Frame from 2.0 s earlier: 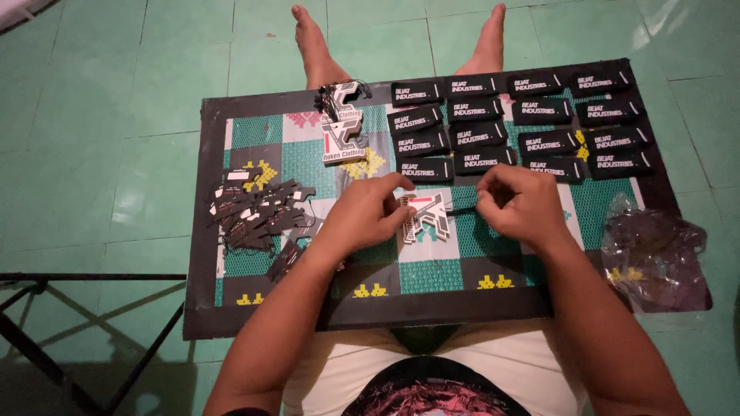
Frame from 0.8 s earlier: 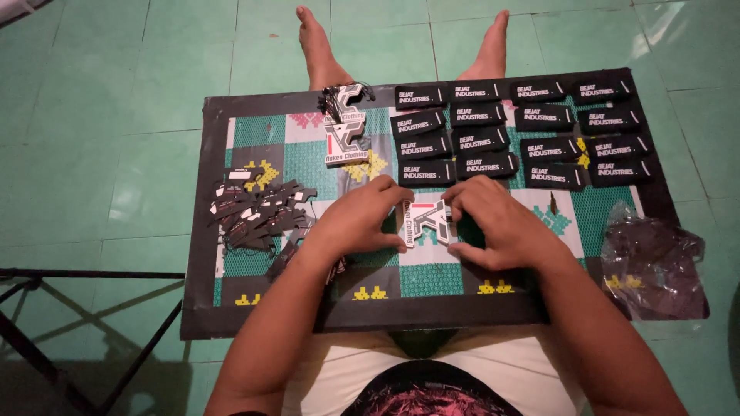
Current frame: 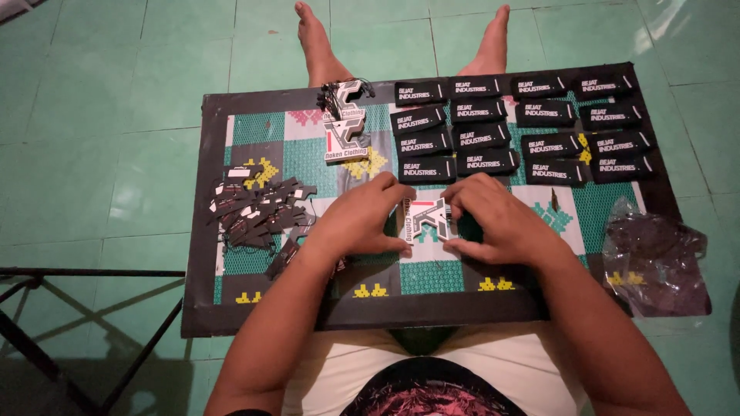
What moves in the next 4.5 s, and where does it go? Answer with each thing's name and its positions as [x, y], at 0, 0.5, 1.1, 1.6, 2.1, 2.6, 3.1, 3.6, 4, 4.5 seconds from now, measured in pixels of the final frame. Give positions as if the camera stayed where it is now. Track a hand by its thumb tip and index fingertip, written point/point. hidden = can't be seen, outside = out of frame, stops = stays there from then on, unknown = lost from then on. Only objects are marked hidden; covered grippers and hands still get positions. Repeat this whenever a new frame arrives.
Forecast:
die-cut K-logo clothing hang tag: [239, 174] [239, 174] [239, 174] [239, 174] [239, 174] [239, 174] [243, 173] [249, 172] [298, 140] [408, 184]
left hand: [410, 257]/[406, 196] [411, 254]/[408, 198] [411, 251]/[409, 197] [411, 254]/[409, 197] [410, 254]/[408, 200] [364, 188]/[364, 157] [260, 183]/[224, 162] [252, 167]/[219, 148] [312, 152]/[309, 114] [407, 199]/[412, 143]
right hand: [444, 246]/[456, 219] [445, 246]/[459, 220] [446, 241]/[462, 217] [445, 245]/[460, 219] [442, 247]/[457, 220] [448, 232]/[463, 213] [449, 229]/[462, 213] [453, 228]/[464, 213] [450, 227]/[459, 214] [437, 227]/[444, 202]

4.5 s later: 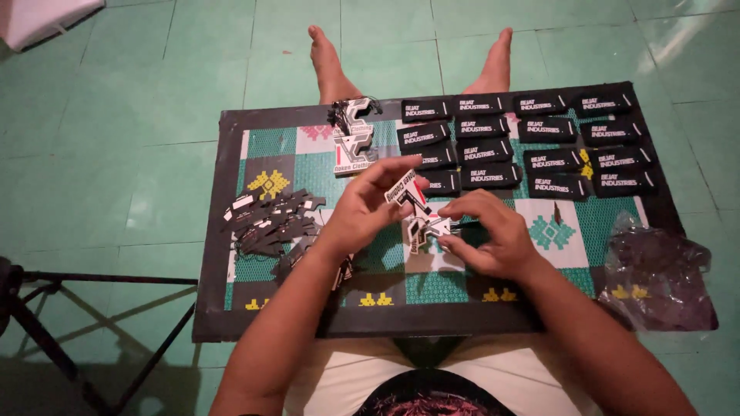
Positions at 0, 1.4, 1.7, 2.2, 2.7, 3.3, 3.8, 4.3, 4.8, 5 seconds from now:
die-cut K-logo clothing hang tag: [409, 195] [415, 196] [416, 196] [414, 196] [424, 210] [420, 210] [415, 206] [415, 206] [419, 215] [421, 219]
left hand: [410, 210]/[415, 157] [415, 197]/[412, 163] [414, 195]/[413, 167] [412, 197]/[410, 160] [426, 216]/[427, 175] [423, 212]/[425, 188] [417, 206]/[417, 182] [419, 214]/[416, 172] [418, 221]/[427, 187] [415, 222]/[425, 193]
right hand: [439, 238]/[445, 213] [446, 241]/[448, 239] [441, 242]/[441, 239] [439, 236]/[444, 228] [446, 222]/[447, 217] [460, 230]/[459, 233] [454, 230]/[453, 229] [459, 221]/[459, 214] [470, 216]/[471, 209] [473, 218]/[474, 210]

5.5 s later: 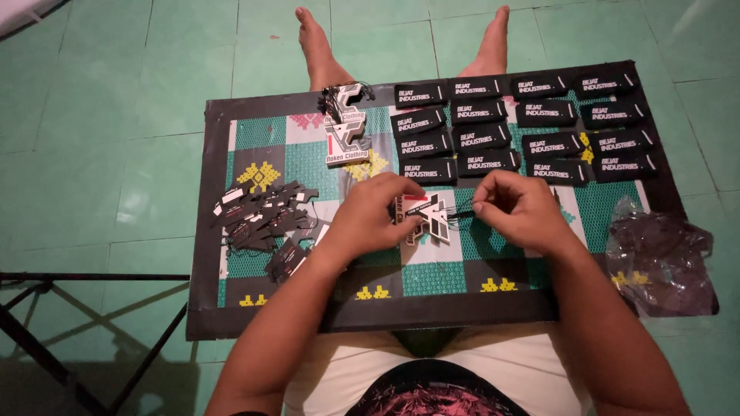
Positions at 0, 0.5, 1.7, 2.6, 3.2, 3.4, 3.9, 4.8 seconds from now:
left hand: [418, 220]/[423, 194] [426, 224]/[427, 201] [411, 250]/[410, 197] [412, 252]/[409, 199] [412, 256]/[409, 196] [410, 254]/[409, 196] [412, 249]/[410, 191] [240, 225]/[227, 179]
right hand: [474, 208]/[476, 205] [480, 207]/[480, 205] [477, 209]/[479, 205] [465, 217]/[473, 211] [458, 246]/[450, 205] [444, 250]/[445, 203] stops

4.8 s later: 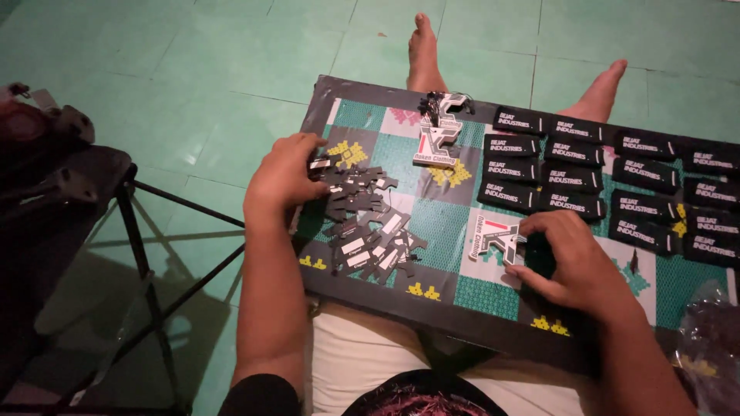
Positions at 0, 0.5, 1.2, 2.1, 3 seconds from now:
die-cut K-logo clothing hang tag: [320, 165] [321, 165] [337, 153] [486, 171] [486, 188]
left hand: [323, 189]/[323, 145] [326, 183]/[329, 151] [344, 174]/[350, 131] [474, 182]/[495, 140] [487, 211]/[489, 147]
right hand: [512, 269]/[523, 231] [513, 270]/[524, 232] [515, 268]/[528, 232] [521, 247]/[526, 221] [503, 222]/[507, 210]

